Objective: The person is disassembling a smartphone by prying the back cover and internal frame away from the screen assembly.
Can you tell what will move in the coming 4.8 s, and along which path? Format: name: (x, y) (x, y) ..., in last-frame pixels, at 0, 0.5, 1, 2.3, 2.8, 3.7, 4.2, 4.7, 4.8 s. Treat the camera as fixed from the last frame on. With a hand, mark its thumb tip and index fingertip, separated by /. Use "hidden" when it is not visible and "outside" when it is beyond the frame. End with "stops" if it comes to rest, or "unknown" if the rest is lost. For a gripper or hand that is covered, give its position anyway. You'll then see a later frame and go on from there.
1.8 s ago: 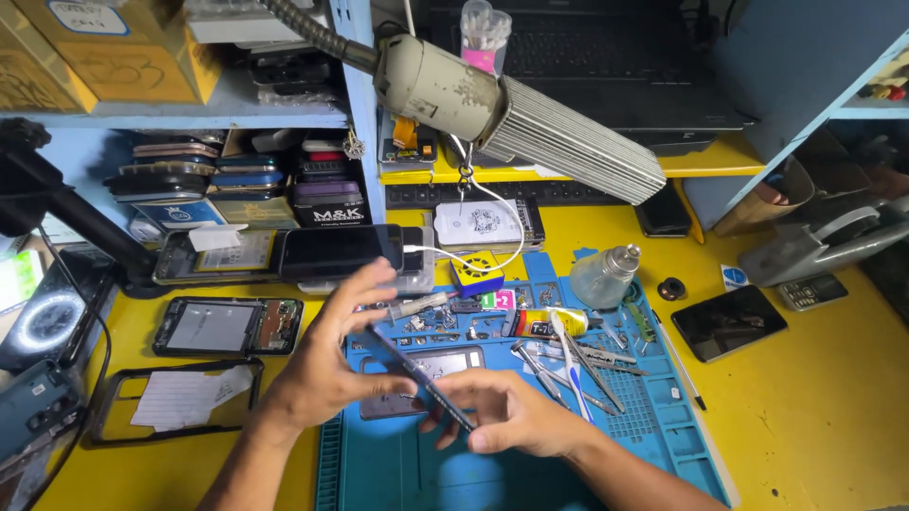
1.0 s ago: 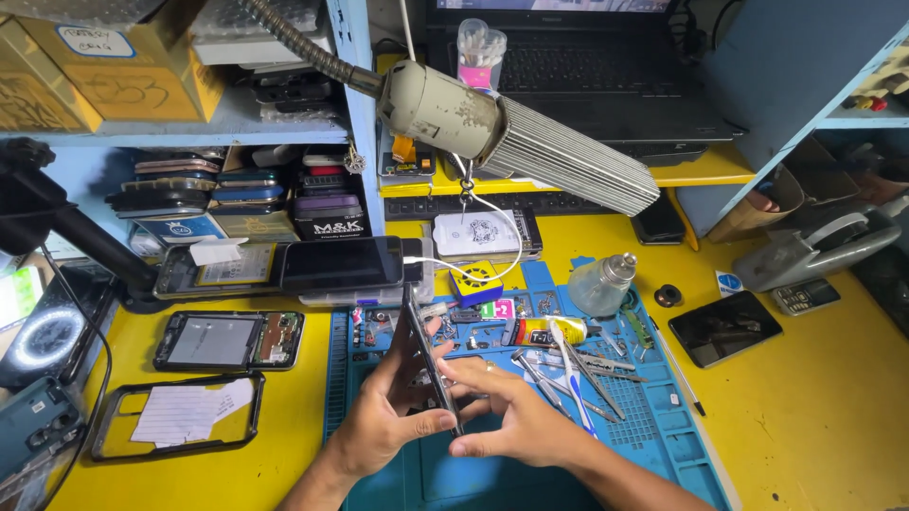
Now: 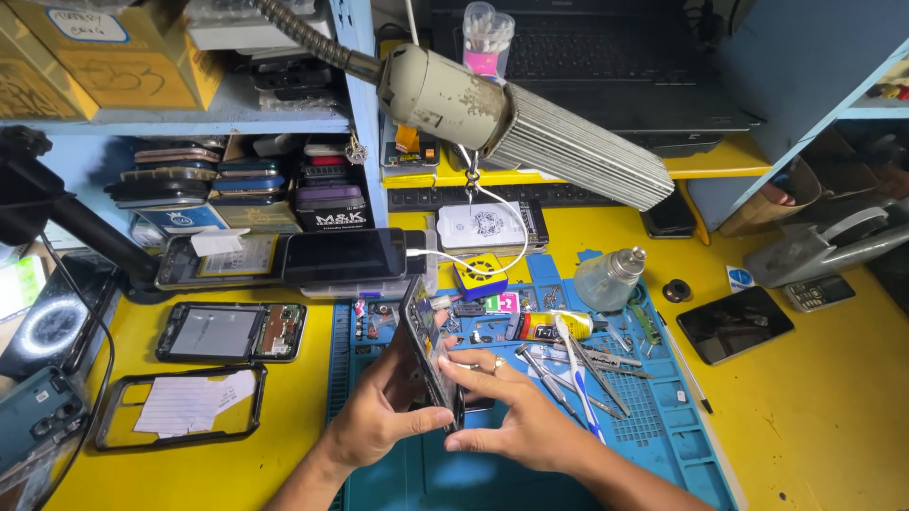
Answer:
smartphone with exposed battery: (426, 355) (426, 354) (432, 367) (433, 377) (443, 375) (461, 360) (452, 365) stops
black internal phone frame: (430, 355) (429, 354) (434, 366) (435, 377) (445, 375) hidden hidden hidden hidden
left hand: (449, 417)/(436, 320) (447, 417)/(437, 320) (436, 426)/(448, 328) (427, 431)/(451, 336) (444, 436)/(449, 330) (473, 419)/(435, 315) (463, 419)/(427, 323) (440, 416)/(423, 330) (436, 412)/(430, 332)
right hand: (451, 448)/(438, 365) (448, 448)/(436, 369) (466, 393)/(455, 366) (470, 402)/(477, 395) (474, 398)/(476, 376) (501, 361)/(501, 316) (500, 363)/(484, 331) (499, 370)/(483, 348) (501, 369)/(486, 349)

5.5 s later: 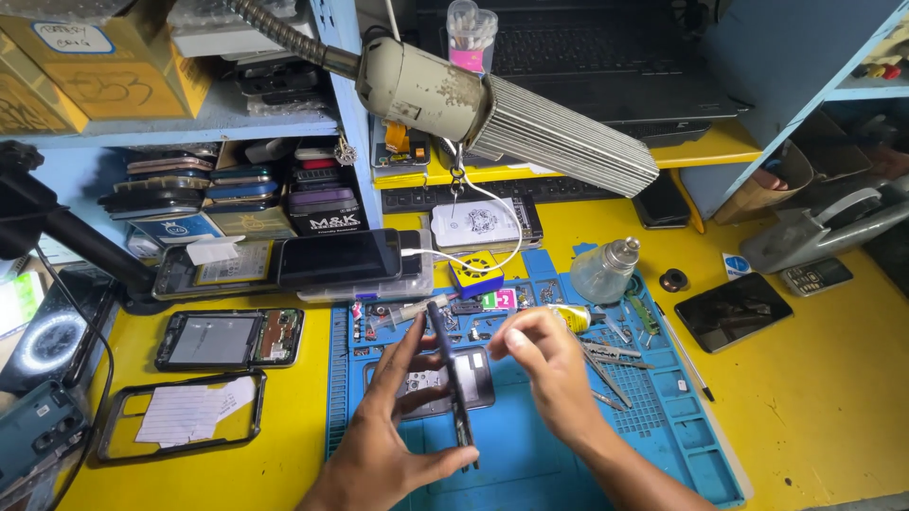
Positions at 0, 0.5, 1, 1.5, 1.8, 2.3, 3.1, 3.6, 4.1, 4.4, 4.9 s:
smartphone with exposed battery: (452, 383) (459, 394) (460, 389) (440, 388) (443, 387) (449, 363) (448, 367) (444, 373) (439, 379) (436, 389) (432, 401)
left hand: (475, 454)/(423, 318) (449, 461)/(477, 349) (424, 399)/(408, 291) (462, 418)/(434, 313) (454, 417)/(436, 324) (421, 388)/(424, 350) (403, 388)/(409, 361) (395, 389)/(401, 363) (388, 402)/(396, 375) (377, 415)/(413, 352) (372, 413)/(420, 352)
right hand: (506, 340)/(497, 347) (505, 361)/(428, 410) (498, 412)/(441, 380) (449, 452)/(442, 341) (446, 450)/(448, 343) (451, 416)/(473, 330) (439, 422)/(472, 331) (435, 426)/(462, 336) (441, 427)/(464, 342) (442, 428)/(459, 348) (440, 432)/(452, 359)

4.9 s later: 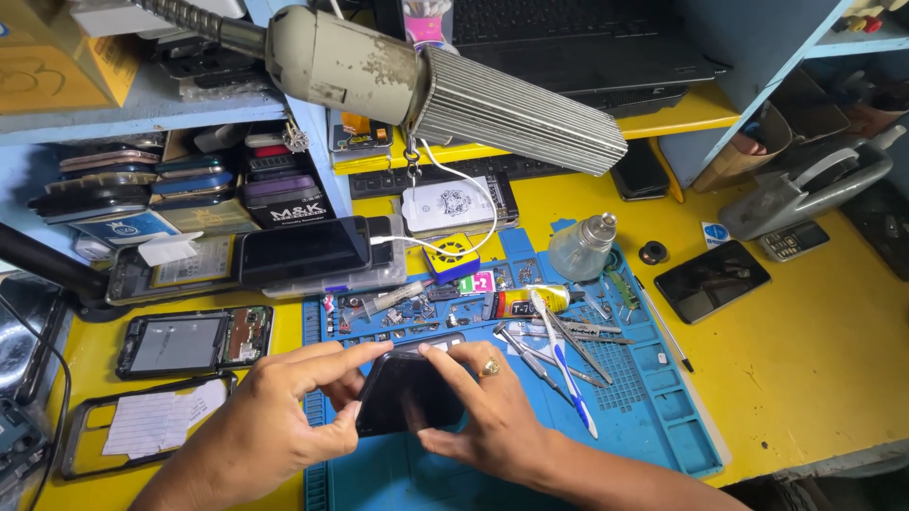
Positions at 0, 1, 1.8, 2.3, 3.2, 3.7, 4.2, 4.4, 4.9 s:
smartphone with exposed battery: (408, 395) (405, 401) (397, 407) (383, 429) (455, 383) (401, 362) (425, 374) (423, 377) (420, 379)
black internal phone frame: hidden hidden hidden hidden (455, 383) (405, 361) (432, 373) stops
left hand: (345, 413)/(391, 347) (358, 392)/(389, 360) (367, 389)/(382, 373) (348, 415)/(353, 417) (386, 389)/(448, 330) (390, 384)/(376, 287) (432, 401)/(410, 307) (428, 400)/(409, 309) (424, 399)/(406, 310)
right hand: (420, 423)/(427, 350) (416, 413)/(424, 355) (415, 418)/(419, 355) (429, 406)/(404, 377) (499, 345)/(424, 385) (442, 376)/(437, 343) (426, 422)/(427, 334) stops

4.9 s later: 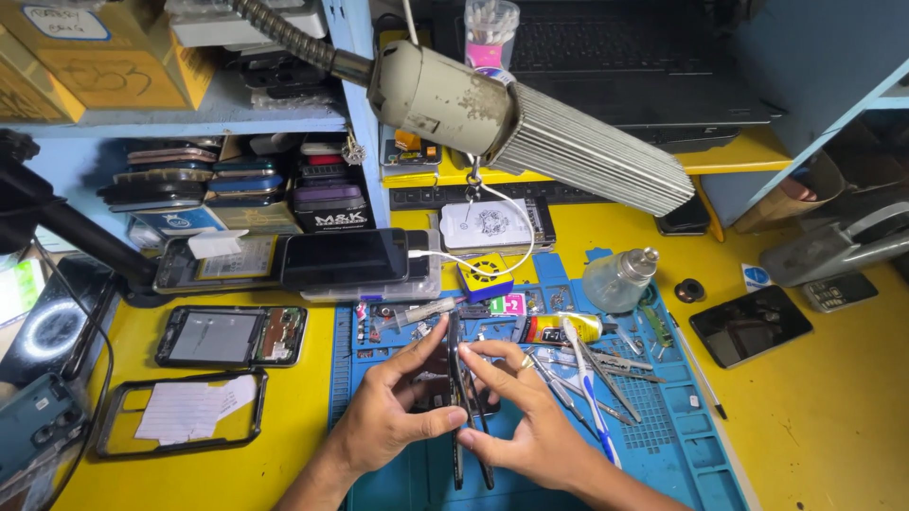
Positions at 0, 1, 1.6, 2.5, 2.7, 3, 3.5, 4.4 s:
smartphone with exposed battery: (456, 395) (453, 428) (467, 435) (454, 371) (453, 370) (457, 369) (456, 370) (453, 415)
black internal phone frame: (470, 395) (460, 428) (475, 434) hidden hidden hidden hidden (458, 415)
left hand: (460, 416)/(446, 323) (430, 427)/(468, 373) (445, 441)/(487, 356) (466, 380)/(441, 334) (464, 377)/(446, 344) (466, 377)/(449, 350) (464, 384)/(443, 335) (438, 393)/(476, 355)
right hand: (462, 435)/(460, 352) (473, 427)/(483, 364) (492, 400)/(496, 342) (508, 407)/(495, 370) (511, 407)/(499, 374) (515, 405)/(503, 379) (510, 409)/(498, 376) (494, 381)/(506, 334)

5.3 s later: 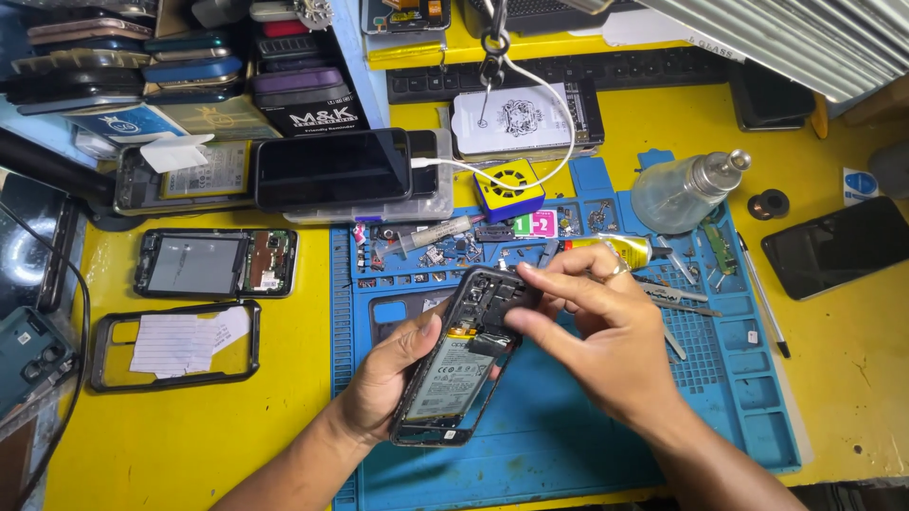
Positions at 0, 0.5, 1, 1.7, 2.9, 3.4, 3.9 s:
smartphone with exposed battery: (460, 358) (454, 356) (426, 316) (299, 272) (449, 305) (461, 359) (460, 363)
black internal phone frame: (466, 358) (472, 360) (543, 287) (480, 299) hidden (438, 321) (438, 321)
left hand: (440, 321)/(493, 307) (435, 315)/(496, 310) (382, 278)/(467, 270) (218, 251)/(317, 198) (407, 317)/(372, 229) (459, 405)/(450, 258) (454, 358)/(457, 305)
right hand: (512, 326)/(523, 268) (507, 335)/(519, 262) (567, 280)/(599, 203) (484, 318)/(504, 246) (477, 346)/(469, 305) (462, 403)/(434, 379) (457, 395)/(426, 396)

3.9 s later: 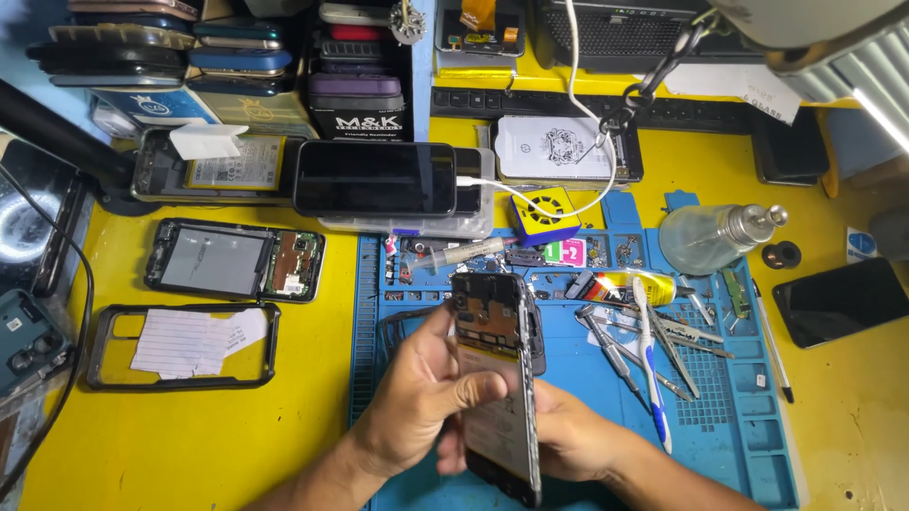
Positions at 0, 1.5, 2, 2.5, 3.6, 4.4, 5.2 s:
smartphone with exposed battery: (498, 386) (489, 366) (490, 368) (484, 370) (480, 367) (483, 370) (486, 376)
left hand: (503, 384)/(497, 326) (519, 380)/(509, 360) (520, 379)/(509, 362) (503, 362)/(506, 328) (506, 367)/(504, 328) (504, 366)/(504, 328) (503, 378)/(500, 330)
right hand: (494, 419)/(453, 415) (538, 366)/(543, 364) (538, 365)/(545, 365) (540, 372)/(541, 357) (536, 369)/(533, 353) (536, 376)/(534, 355) (546, 386)/(553, 386)

